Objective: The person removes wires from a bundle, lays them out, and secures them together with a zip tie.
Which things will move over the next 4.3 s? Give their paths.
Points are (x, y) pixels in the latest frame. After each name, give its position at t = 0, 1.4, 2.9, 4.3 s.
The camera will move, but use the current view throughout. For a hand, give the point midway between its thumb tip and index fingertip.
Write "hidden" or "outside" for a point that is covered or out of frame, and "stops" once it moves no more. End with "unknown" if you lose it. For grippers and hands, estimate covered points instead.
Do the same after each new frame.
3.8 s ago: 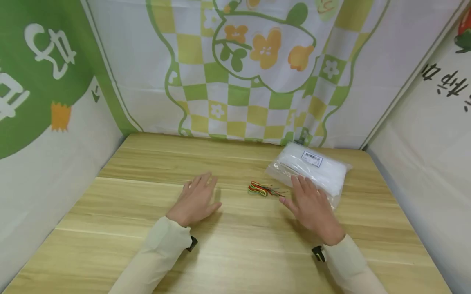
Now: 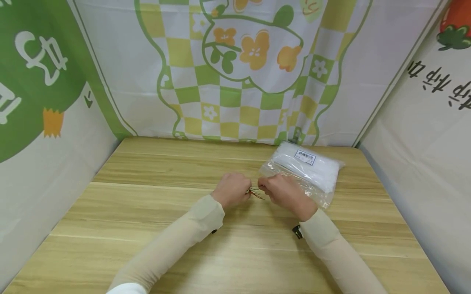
bundle of colored wires: (250, 192) (233, 197) (220, 195) (204, 194)
left hand: (240, 193) (227, 200) (217, 200) (200, 200)
right hand: (257, 188) (253, 191) (269, 190) (286, 193)

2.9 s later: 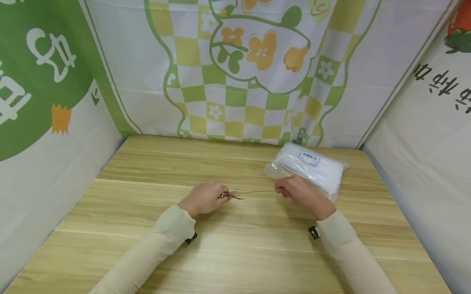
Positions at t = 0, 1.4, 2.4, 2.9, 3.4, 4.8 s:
bundle of colored wires: (224, 194) (208, 193) (212, 194) (208, 191) (203, 190) (193, 187)
thin brown wire: (255, 191) (254, 195) (254, 196) (253, 192) (251, 190) (246, 193)
left hand: (221, 199) (205, 198) (215, 198) (213, 194) (203, 192) (188, 190)
right hand: (274, 190) (290, 193) (286, 196) (288, 194) (292, 193) (292, 198)

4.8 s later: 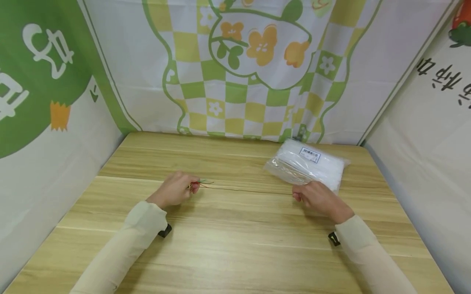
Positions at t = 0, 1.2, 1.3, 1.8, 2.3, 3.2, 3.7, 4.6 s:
bundle of colored wires: (194, 185) (198, 190) (197, 190) (189, 188) (185, 187) (202, 186) (216, 188) (233, 192)
left hand: (188, 188) (193, 193) (193, 193) (187, 192) (185, 190) (200, 190) (214, 192) (232, 197)
right hand: (292, 195) (286, 196) (285, 196) (284, 196) (286, 197) (274, 194) (263, 194) (248, 195)

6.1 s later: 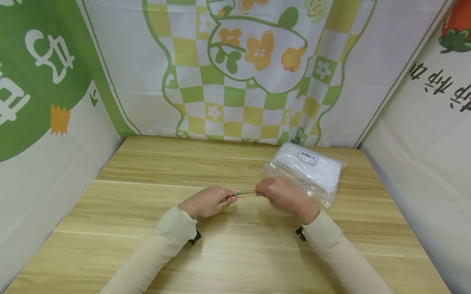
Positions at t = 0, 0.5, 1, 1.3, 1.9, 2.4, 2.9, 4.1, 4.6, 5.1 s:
bundle of colored wires: (228, 198) (214, 196) (212, 200) (208, 197) (202, 194) (201, 195) (200, 195) (196, 183) (204, 177) (200, 177)
thin black wire: (245, 194) (247, 190) (249, 195) (251, 193) (249, 192) (249, 194) (250, 193) (248, 189) (249, 191) (248, 183)
left hand: (226, 202) (212, 199) (212, 205) (209, 201) (194, 201) (200, 199) (198, 198) (199, 186) (205, 182) (198, 182)
right hand: (251, 193) (271, 189) (278, 188) (282, 188) (287, 190) (288, 190) (292, 189) (292, 191) (287, 190) (291, 187)

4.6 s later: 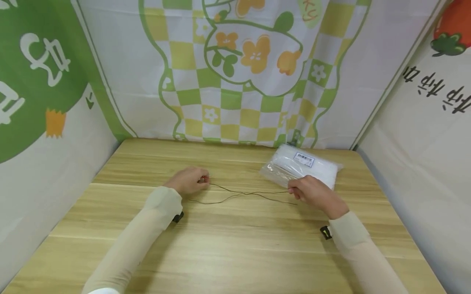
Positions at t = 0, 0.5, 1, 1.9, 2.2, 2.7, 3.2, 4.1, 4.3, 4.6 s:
bundle of colored wires: (202, 180) (197, 179) (191, 192) (190, 191) (191, 192) (185, 190) (183, 190) (216, 189) (221, 191) (231, 192)
thin black wire: (247, 193) (247, 185) (245, 192) (241, 193) (241, 198) (242, 197) (239, 199) (243, 199) stops
left hand: (202, 184) (195, 184) (188, 194) (185, 194) (187, 196) (184, 193) (183, 193) (213, 195) (219, 195) (227, 197)
right hand: (284, 192) (288, 188) (290, 192) (282, 195) (279, 198) (280, 197) (282, 194) (259, 195) (253, 196) (246, 198)

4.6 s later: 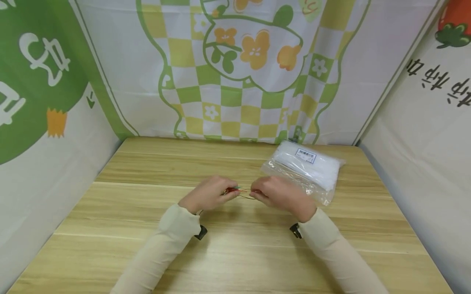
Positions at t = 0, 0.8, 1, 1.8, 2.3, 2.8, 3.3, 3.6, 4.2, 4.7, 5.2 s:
bundle of colored wires: (232, 189) (240, 192) (241, 193) (217, 198) hidden hidden hidden hidden hidden hidden hidden
left hand: (228, 195) (234, 199) (236, 199) (213, 203) (208, 200) (196, 197) (194, 197) (195, 193) (191, 196) stops
right hand: (247, 195) (246, 193) (247, 193) (271, 187) (276, 187) (283, 186) (284, 187) (282, 187) stops

